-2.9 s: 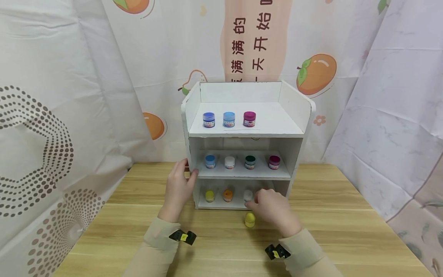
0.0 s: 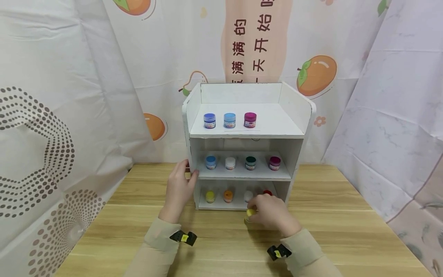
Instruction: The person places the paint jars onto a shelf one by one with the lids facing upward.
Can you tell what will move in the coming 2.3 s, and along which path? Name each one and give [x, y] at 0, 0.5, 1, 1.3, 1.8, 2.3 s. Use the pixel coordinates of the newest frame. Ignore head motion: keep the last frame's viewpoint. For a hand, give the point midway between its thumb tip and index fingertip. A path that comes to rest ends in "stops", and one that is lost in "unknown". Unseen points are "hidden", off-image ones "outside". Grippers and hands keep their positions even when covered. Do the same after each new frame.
small yellow paint jar: [251, 215] [253, 198] [267, 174] [276, 158] [286, 126] [279, 118]
right hand: [253, 217] [256, 199] [272, 175] [281, 158] [291, 124] [283, 114]

